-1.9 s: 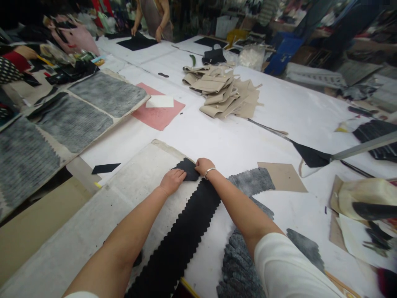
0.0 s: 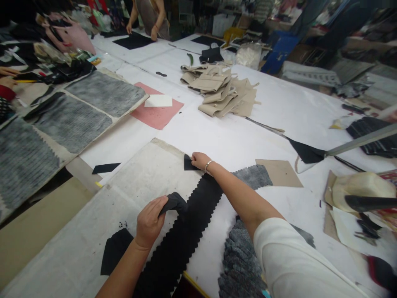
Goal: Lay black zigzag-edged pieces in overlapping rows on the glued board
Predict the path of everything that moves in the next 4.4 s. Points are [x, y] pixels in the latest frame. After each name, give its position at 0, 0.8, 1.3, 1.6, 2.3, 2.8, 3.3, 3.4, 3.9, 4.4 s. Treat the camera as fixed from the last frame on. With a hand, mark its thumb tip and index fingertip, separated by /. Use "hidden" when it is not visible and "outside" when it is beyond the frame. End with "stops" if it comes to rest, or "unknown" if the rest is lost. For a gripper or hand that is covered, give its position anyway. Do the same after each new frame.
stack of black zigzag-edged fabric pieces: [174, 204] [171, 199] [180, 189] [192, 152] [190, 169] [188, 170] [187, 173] [187, 173] [190, 170] [189, 169]
left hand: [164, 208]/[169, 199] [162, 204]/[167, 195] [170, 193]/[176, 183] [184, 159]/[187, 152] [187, 175]/[191, 173] [184, 176]/[188, 174] [180, 177]/[186, 175] [179, 176]/[185, 173] [187, 175]/[192, 172] [185, 175]/[189, 172]
right hand: [193, 162]/[192, 162] [195, 167]/[194, 162] [194, 166]/[196, 157] [202, 155]/[202, 161] [198, 164]/[199, 168] [197, 166]/[197, 163] [196, 167]/[197, 168] stops

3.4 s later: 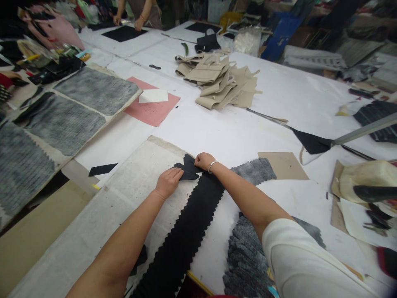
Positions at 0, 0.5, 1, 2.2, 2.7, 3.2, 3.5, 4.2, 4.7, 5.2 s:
left hand: [178, 175]/[184, 171] [187, 174]/[191, 170] [185, 173]/[188, 170] [183, 179]/[187, 176] [183, 180]/[187, 176] [185, 179]/[186, 177] [187, 178]/[187, 178] [185, 180]/[185, 179] [179, 184]/[182, 182] [174, 174]/[179, 168]

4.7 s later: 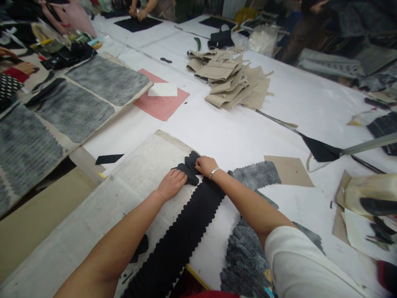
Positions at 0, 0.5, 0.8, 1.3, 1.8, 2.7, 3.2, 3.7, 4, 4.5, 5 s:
stack of black zigzag-edged fabric pieces: [187, 172] [188, 163] [189, 170] [189, 170] [187, 169] [188, 170] [188, 170] [188, 171] [187, 172] [185, 172] [184, 173]
left hand: [184, 180]/[187, 177] [181, 169]/[186, 163] [186, 178]/[191, 175] [187, 179]/[190, 176] [187, 180]/[189, 176] [187, 180]/[190, 176] [187, 179]/[189, 176] [187, 180]/[188, 176] [187, 179]/[188, 176] [185, 182]/[187, 177] [183, 183]/[185, 180]
right hand: [197, 166]/[198, 167] [197, 167]/[197, 167] [197, 168]/[198, 168] [197, 168]/[198, 168] [193, 171]/[194, 169] [198, 171]/[198, 173] [197, 172]/[198, 172] [196, 172]/[198, 172] [196, 172]/[196, 172] [193, 172]/[194, 171] [192, 174]/[192, 173]

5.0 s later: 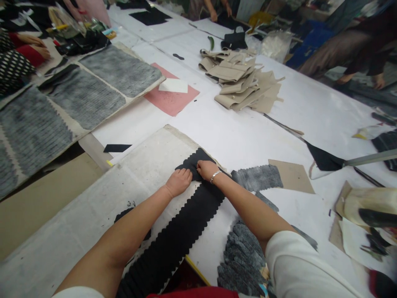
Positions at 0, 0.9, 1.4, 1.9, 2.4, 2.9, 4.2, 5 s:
stack of black zigzag-edged fabric pieces: [190, 168] [189, 170] [189, 175] [171, 178] [173, 183] [168, 186] [177, 185] [173, 190]
left hand: [190, 177]/[191, 175] [188, 178]/[191, 174] [185, 180]/[189, 176] [162, 175]/[173, 172] [176, 179]/[174, 178] [167, 180]/[157, 172] [174, 189]/[175, 184] [168, 188]/[172, 188]
right hand: [198, 169]/[198, 169] [200, 173]/[199, 172] [184, 174]/[192, 176] [175, 186]/[178, 184] [170, 196]/[171, 189] [171, 191]/[172, 184] [173, 189]/[181, 183] [176, 192]/[179, 191]

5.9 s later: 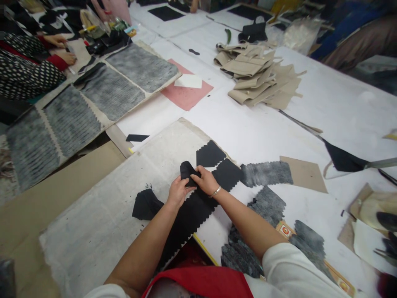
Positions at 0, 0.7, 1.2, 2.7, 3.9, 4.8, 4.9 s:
stack of black zigzag-edged fabric pieces: [188, 173] [192, 171] [193, 171] [200, 161] [205, 166] [204, 163] [203, 163]
left hand: [190, 179]/[190, 175] [195, 175]/[193, 172] [195, 176]/[195, 173] [197, 166]/[196, 163] [198, 166]/[204, 165] stops
right hand: [192, 175]/[195, 176] [195, 173]/[201, 173] [196, 171]/[202, 171] [203, 165]/[206, 160] [204, 168]/[203, 166] [211, 161]/[211, 163] [210, 161]/[211, 163]

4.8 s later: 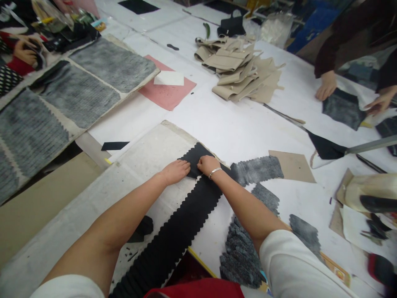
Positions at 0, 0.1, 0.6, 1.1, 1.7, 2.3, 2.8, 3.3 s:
left hand: [186, 172]/[189, 170] [186, 172]/[189, 170] [185, 173]/[188, 172] [184, 174]/[185, 174] [182, 176]/[187, 172] [185, 189]/[188, 173] [190, 179]/[193, 167] [189, 182]/[192, 170]

